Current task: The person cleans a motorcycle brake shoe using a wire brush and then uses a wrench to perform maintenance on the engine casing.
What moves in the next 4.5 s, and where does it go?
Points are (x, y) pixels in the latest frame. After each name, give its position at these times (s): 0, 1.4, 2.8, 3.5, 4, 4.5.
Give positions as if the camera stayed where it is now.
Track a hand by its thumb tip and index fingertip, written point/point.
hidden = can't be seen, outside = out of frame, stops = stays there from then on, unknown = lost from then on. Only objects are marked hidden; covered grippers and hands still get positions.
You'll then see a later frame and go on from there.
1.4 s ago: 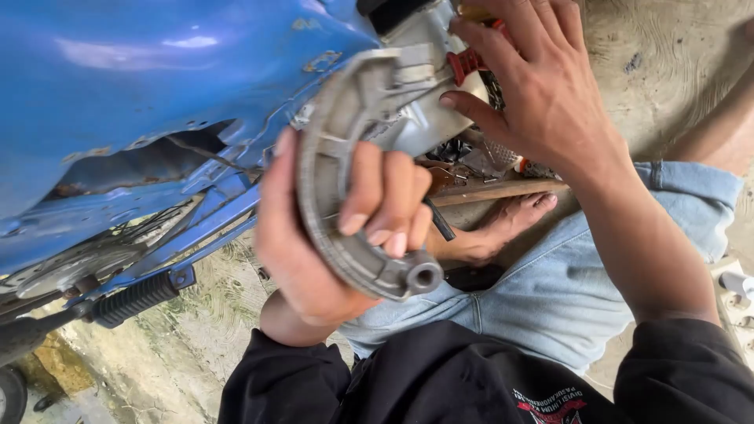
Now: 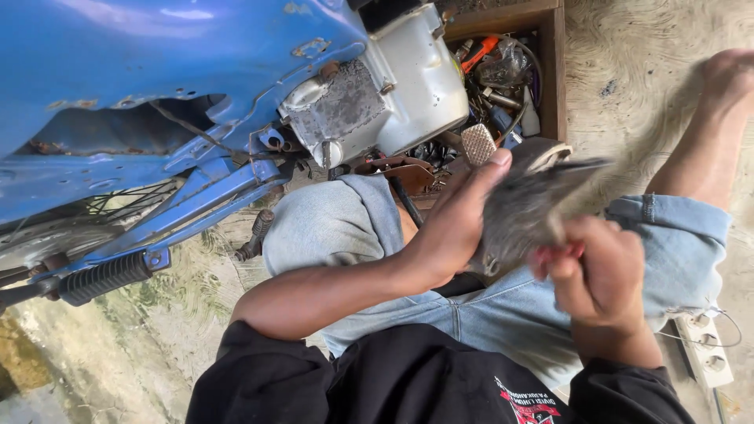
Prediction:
curved metal brake shoe: (524, 159) (444, 184) (482, 177) (493, 160) (489, 167) (457, 181)
wire brush with red handle: (544, 218) (550, 144) (620, 85) (642, 89) (644, 98) (522, 156)
left hand: (497, 174)/(517, 168) (434, 140)/(458, 203) (460, 161)/(505, 195) (485, 223)/(511, 225) (501, 246)/(482, 240) (488, 234)/(510, 203)
right hand: (549, 250)/(551, 254) (572, 213)/(566, 238) (535, 176)/(607, 127) (568, 147)/(635, 132) (590, 139)/(635, 133) (562, 151)/(579, 168)

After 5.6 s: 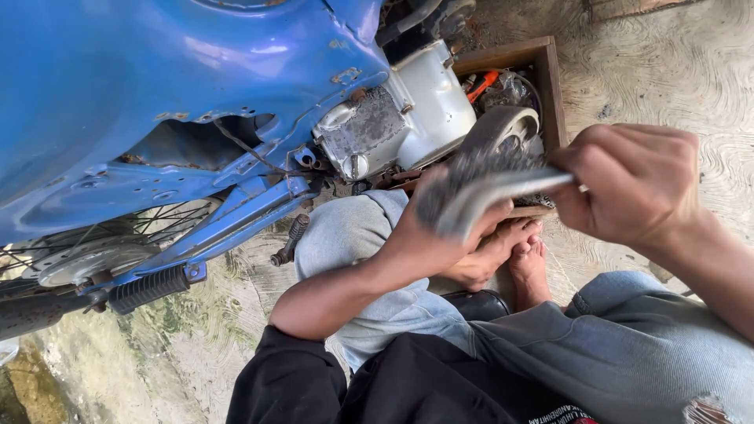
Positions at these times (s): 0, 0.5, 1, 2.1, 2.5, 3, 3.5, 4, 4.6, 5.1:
curved metal brake shoe: (492, 132) (460, 165) (470, 160) (480, 142) (469, 159) (483, 138) (475, 160) (477, 156) (481, 163) (488, 156)
wire brush with red handle: (518, 184) (521, 139) (522, 144) (516, 165) (520, 121) (510, 157) (524, 133) (523, 122) (526, 134) (523, 170)
left hand: (496, 224)/(525, 176) (479, 192)/(482, 190) (477, 195)/(464, 205) (484, 198)/(476, 201) (483, 194)/(464, 207) (492, 196)/(471, 212) (498, 194)/(464, 223) (494, 192)/(466, 213) (497, 196)/(488, 201) (500, 204)/(489, 209)
right hand: (556, 140)/(579, 166) (548, 139)/(584, 165) (547, 140)/(580, 169) (538, 160)/(579, 191) (538, 148)/(575, 178) (534, 161)/(575, 182) (550, 158)/(571, 178) (545, 155)/(574, 165) (553, 164)/(568, 161) (539, 149)/(568, 177)

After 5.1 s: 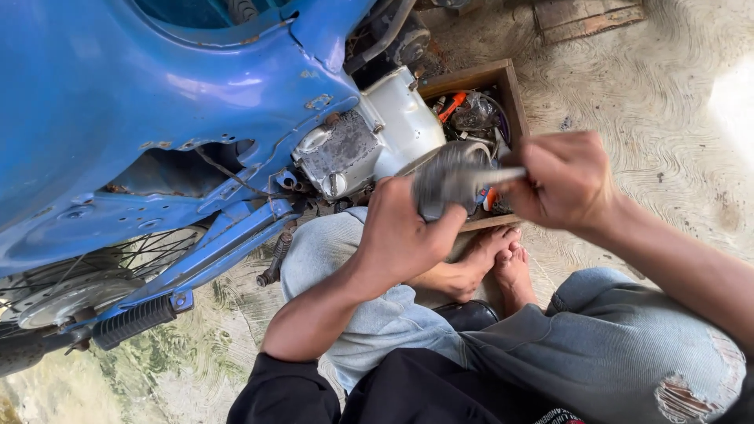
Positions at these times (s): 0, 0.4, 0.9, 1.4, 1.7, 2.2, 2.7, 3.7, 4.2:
curved metal brake shoe: (448, 165) (430, 164) (437, 166) (441, 150) (438, 156) (440, 156) (431, 162) (433, 163) (426, 163)
wire brush with red handle: (485, 177) (487, 137) (495, 132) (487, 174) (491, 165) (506, 147) (507, 160) (488, 183) (487, 177)
left hand: (462, 207)/(453, 213) (443, 197)/(447, 194) (450, 200)/(439, 210) (450, 195)/(452, 187) (450, 193)/(437, 196) (455, 192)/(449, 193) (450, 209)/(427, 209) (428, 191)/(426, 216) (425, 187)/(422, 181)
right hand: (497, 157)/(525, 181) (502, 145)/(539, 172) (504, 154)/(539, 177) (501, 165)/(538, 187) (505, 163)/(541, 187) (508, 153)/(547, 183) (502, 170)/(540, 194) (502, 207)/(531, 223) (514, 213)/(537, 232)

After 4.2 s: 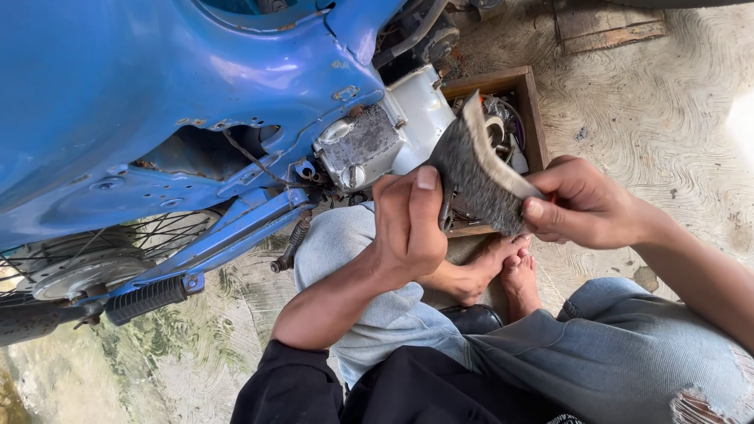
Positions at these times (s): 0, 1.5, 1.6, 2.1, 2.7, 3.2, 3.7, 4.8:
curved metal brake shoe: (445, 159) (472, 156) (480, 160) (485, 159) (460, 144) (449, 145) (444, 140) (448, 154)
wire brush with red handle: (504, 177) (581, 105) (584, 102) (583, 101) (580, 94) (570, 95) (540, 139) (528, 115)
left hand: (442, 183)/(441, 176) (513, 226)/(427, 187) (513, 225)/(453, 194) (488, 220)/(469, 220) (398, 154)/(489, 136) (396, 151)/(487, 134) (418, 158)/(465, 141) (459, 207)/(434, 101)
right hand: (530, 214)/(550, 234) (549, 155)/(545, 138) (553, 148)/(550, 133) (540, 162)/(543, 127) (511, 147)/(538, 149) (510, 148)/(529, 145) (530, 178)/(536, 186) (526, 150)/(528, 179)

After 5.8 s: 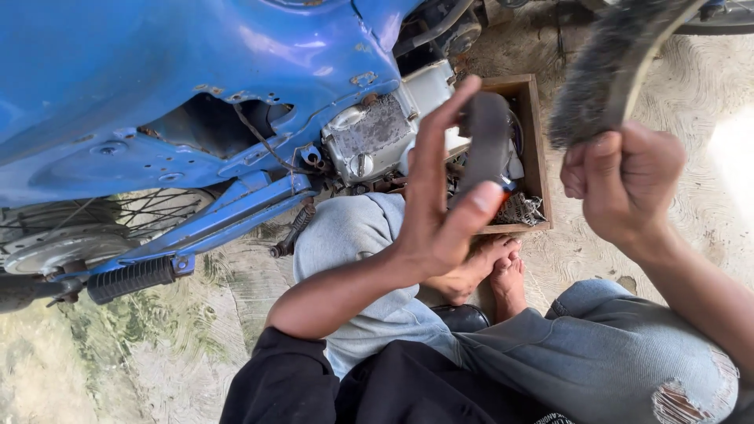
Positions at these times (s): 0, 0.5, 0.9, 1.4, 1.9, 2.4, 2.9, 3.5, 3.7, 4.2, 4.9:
curved metal brake shoe: (487, 141) (508, 153) (518, 153) (488, 130) (502, 133) (515, 135) (480, 128) (473, 122) (453, 111) (472, 118) (531, 160)
wire brush with red handle: (613, 94) (573, 99) (590, 92) (580, 100) (571, 112) (634, 95) (554, 110) (565, 103) (550, 126) (576, 130) (618, 120)
left hand: (499, 193)/(476, 88) (517, 196)/(488, 97) (521, 193)/(501, 100) (500, 176)/(486, 83) (510, 166)/(496, 84) (517, 171)/(511, 93) (456, 131)/(495, 95) (465, 185)/(508, 78) (438, 162)/(476, 90) (491, 169)/(490, 82) (554, 219)/(527, 110)
right hand: (589, 136)/(578, 176) (565, 142)/(561, 177) (582, 129)/(571, 171) (575, 141)/(567, 178) (566, 154)/(565, 188) (610, 139)/(593, 181) (571, 159)/(553, 184) (569, 150)/(552, 179) (562, 171)/(556, 195) (578, 174)/(571, 201) (603, 170)/(594, 204)

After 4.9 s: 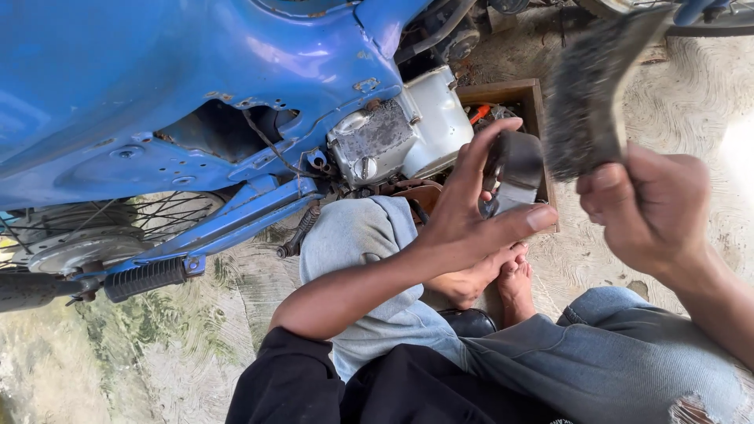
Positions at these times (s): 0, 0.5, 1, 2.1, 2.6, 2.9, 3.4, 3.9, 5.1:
curved metal brake shoe: (518, 165) (498, 154) (464, 144) (540, 194) (515, 170) (529, 189) (519, 186) (506, 175) (419, 102)
wire brush with red handle: (601, 124) (612, 118) (578, 136) (649, 116) (594, 184) (602, 214) (600, 197) (615, 186) (481, 246)
left hand: (542, 220)/(513, 118) (516, 198)/(510, 119) (485, 196)/(486, 107) (489, 170)/(552, 184) (477, 153)/(526, 200) (494, 176)/(526, 219) (488, 189)/(539, 193) (467, 176)/(524, 166) (345, 110)/(451, 90)
right hand: (590, 171)/(585, 205) (596, 166)/(586, 201) (576, 177)/(576, 207) (636, 157)/(606, 180) (602, 151)/(614, 154) (589, 263)/(627, 182) (593, 225)/(651, 163) (605, 184)/(663, 154) (421, 257)/(437, 268)

